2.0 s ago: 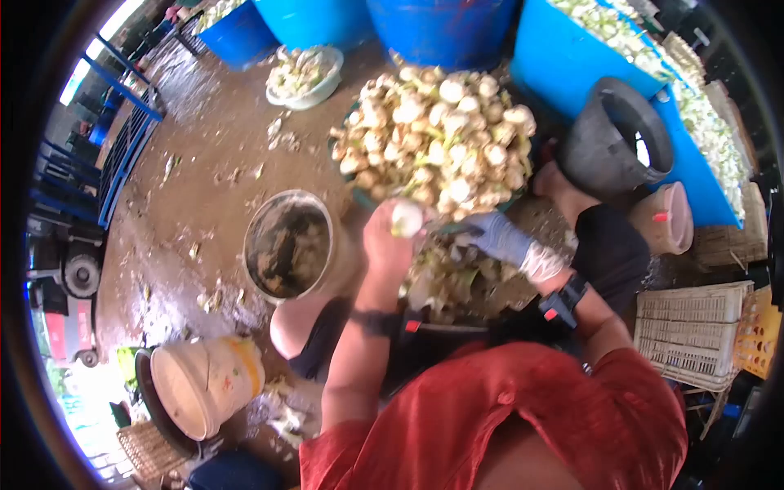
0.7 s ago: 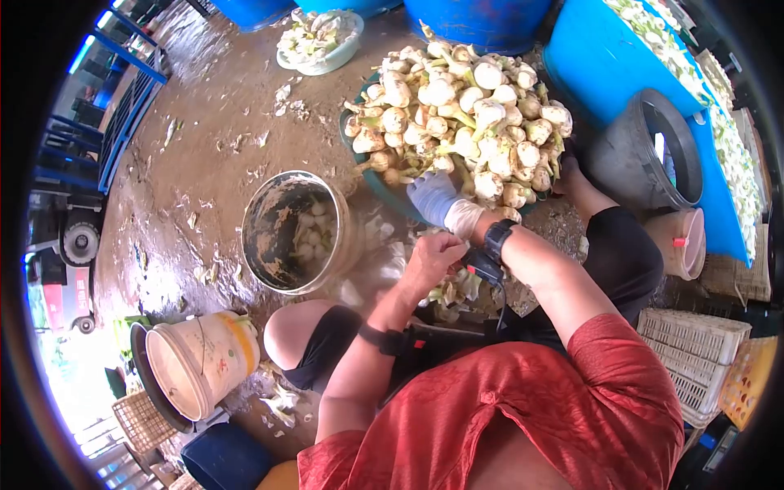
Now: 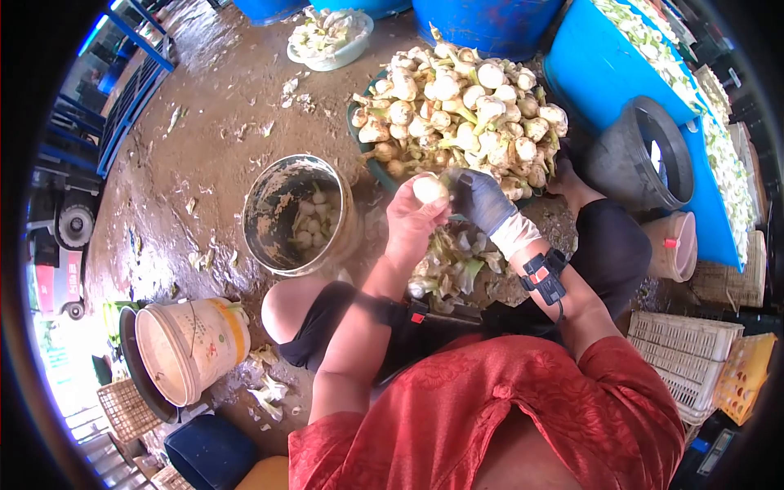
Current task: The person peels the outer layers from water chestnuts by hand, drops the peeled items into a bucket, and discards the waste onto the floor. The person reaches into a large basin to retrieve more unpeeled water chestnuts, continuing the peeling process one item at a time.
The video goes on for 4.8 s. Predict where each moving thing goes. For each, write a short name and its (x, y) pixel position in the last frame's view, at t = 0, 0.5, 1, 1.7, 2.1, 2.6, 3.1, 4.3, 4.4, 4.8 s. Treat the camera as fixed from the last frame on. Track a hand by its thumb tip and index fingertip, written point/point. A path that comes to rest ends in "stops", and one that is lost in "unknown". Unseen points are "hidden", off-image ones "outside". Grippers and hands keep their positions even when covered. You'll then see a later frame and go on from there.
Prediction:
white bulb with green stem: (429, 190) (430, 206) (436, 207) (433, 205) (436, 207) (437, 213) (447, 215) (441, 230) (431, 241) (439, 219)
small paring knife: hidden (448, 205) (458, 210) (457, 219) (461, 212) (458, 214) hidden (472, 220) (478, 219) (468, 219)
left hand: (442, 199)/(431, 176) (447, 216)/(422, 192) (454, 220)/(427, 196) (439, 211)/(428, 193) (435, 205)/(435, 194) (454, 215)/(446, 215) (443, 223)/(447, 207) (433, 213)/(452, 215) (427, 217)/(450, 221) (427, 209)/(432, 202)
right hand: (456, 169)/(452, 177) (449, 201)/(450, 199) (452, 211)/(456, 206) (470, 218)/(473, 216) (452, 220)/(451, 203) (452, 216)/(455, 213) (461, 216)/(459, 210) (483, 214)/(477, 208) (502, 203)/(492, 201) (449, 235)/(456, 207)

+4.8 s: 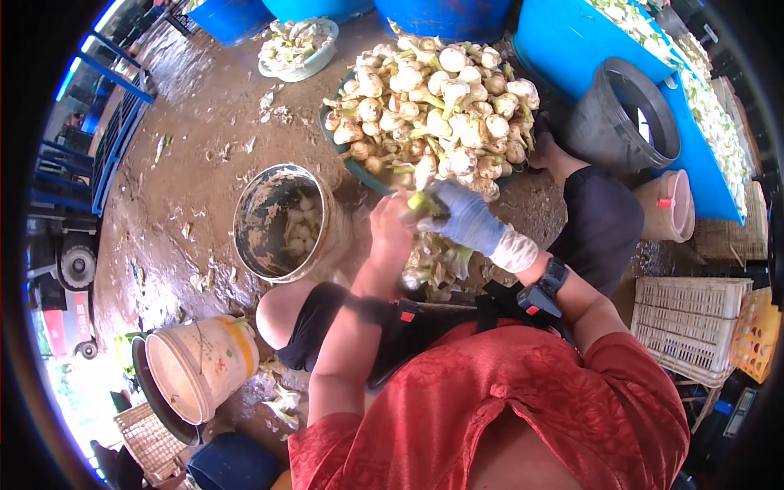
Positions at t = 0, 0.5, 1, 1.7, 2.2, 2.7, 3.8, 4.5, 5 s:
white bulb with green stem: (414, 206) (399, 199) (407, 201) (437, 216) (434, 203) (511, 99) hidden hidden hidden
white bulb with green stem: hidden hidden hidden hidden hidden hidden (385, 171) (393, 195) (396, 188)
small paring knife: (444, 202) (435, 204) (429, 189) hidden hidden hidden hidden hidden hidden
left hand: (401, 198)/(406, 190) (381, 191)/(396, 188) (392, 192)/(398, 185) (440, 212)/(427, 191) (418, 204)/(412, 186) (412, 193)/(418, 203) (394, 177)/(392, 170) (414, 204)/(390, 184) (407, 194)/(399, 185)
right hand: (425, 220)/(428, 191) (437, 214)/(440, 203) (429, 192)/(436, 186) (438, 217)/(425, 226) (434, 214)/(437, 174) (536, 107)/(526, 105) (400, 145)/(390, 152) (406, 174)/(405, 182) (412, 190)/(411, 183)

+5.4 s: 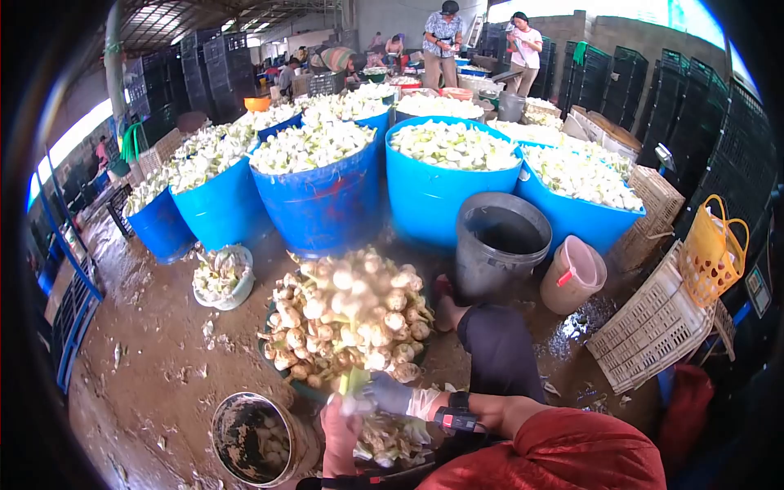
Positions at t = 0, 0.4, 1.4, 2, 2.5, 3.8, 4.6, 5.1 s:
white bulb with green stem: (353, 399) (342, 402) (270, 441) hidden hidden hidden hidden hidden
white bulb with green stem: hidden hidden (335, 386) (330, 383) (335, 398) (331, 406) (304, 413) hidden
small paring knife: hidden hidden (351, 400) hidden hidden (348, 394) (334, 401) hidden
left hand: (336, 397)/(348, 398) (345, 401)/(349, 398) (249, 425)/(230, 424) (310, 394)/(311, 395) (349, 401)/(325, 391) (333, 398)/(330, 392) (288, 412)/(297, 398) (269, 412)/(261, 409)
right hand: (358, 397)/(355, 395) (355, 397)/(359, 390) (359, 407)/(361, 399) (331, 394)/(327, 380) (326, 387)/(336, 387) (347, 395)/(346, 393) (336, 411)/(333, 402) (322, 379)/(314, 369)

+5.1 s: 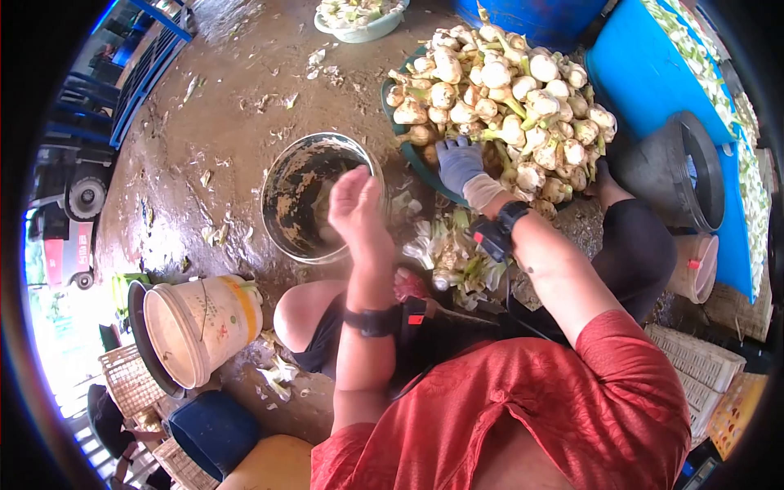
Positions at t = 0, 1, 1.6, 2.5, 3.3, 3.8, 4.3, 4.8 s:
white bulb with green stem: hidden (456, 198) (450, 206) (468, 214) hidden hidden hidden hidden
white bulb with green stem: hidden hidden hidden hidden hidden (439, 166) (451, 191) (454, 204)
left hand: (368, 178)/(358, 169) (471, 209)/(454, 185) (428, 186)/(455, 192) (455, 200)/(465, 192) (386, 175)/(382, 166) (415, 177)/(408, 170) (464, 204)/(443, 178) (460, 205)/(453, 192)
right hand: (446, 160)/(443, 143) (471, 175)/(462, 190) (471, 208)/(467, 198) (485, 190)/(486, 180) (417, 149)/(406, 141) (436, 154)/(442, 152) (457, 167)/(456, 182) (474, 199)/(465, 196)

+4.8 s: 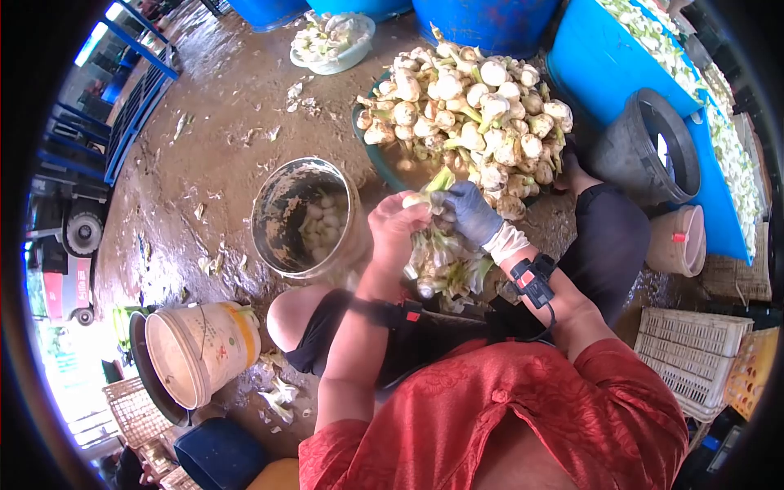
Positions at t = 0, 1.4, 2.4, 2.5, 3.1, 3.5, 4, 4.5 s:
white bulb with green stem: (416, 205) (394, 209) hidden hidden hidden hidden hidden hidden
white bulb with green stem: hidden hidden (401, 189) (401, 191) (413, 197) (423, 198) (422, 204) (408, 200)
left hand: (421, 203)/(415, 195) (366, 184)/(391, 175) (395, 185)/(396, 185) (399, 184)/(398, 177) (424, 203)/(408, 186) (395, 190)/(424, 198) (427, 204)/(424, 193) (420, 202)/(407, 185)
right hand: (434, 198)/(427, 197) (434, 214)/(434, 202) (410, 185)/(408, 180) (413, 183)/(411, 180) (426, 184)/(425, 190) (438, 187)/(430, 179) (439, 191)/(437, 189) (448, 180)/(454, 180)

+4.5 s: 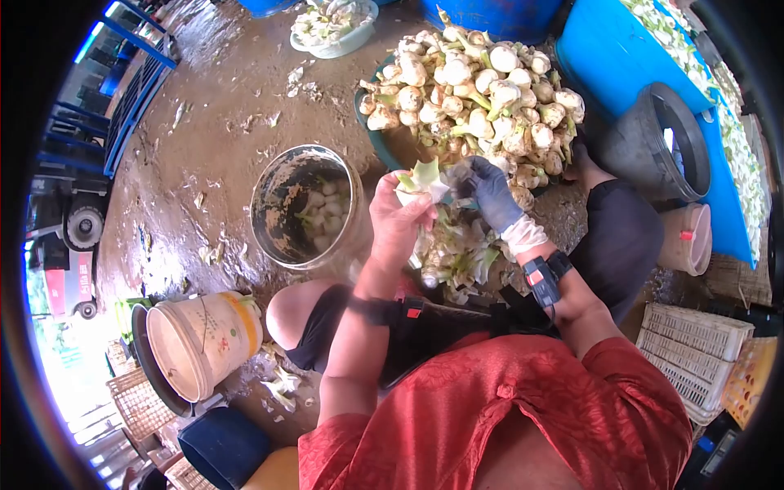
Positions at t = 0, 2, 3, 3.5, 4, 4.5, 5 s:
left hand: (426, 194)/(413, 175) (404, 187)/(407, 184) (310, 220)/(309, 222) (336, 211)/(332, 205) (230, 191)/(234, 188) (243, 285)/(248, 288) (268, 168)/(275, 162)
right hand: (456, 170)/(462, 170) (465, 237)/(460, 226) (447, 214)/(449, 212) (449, 202)/(451, 202) (439, 171)/(443, 153) (423, 180)/(430, 158) (424, 177)/(427, 163)

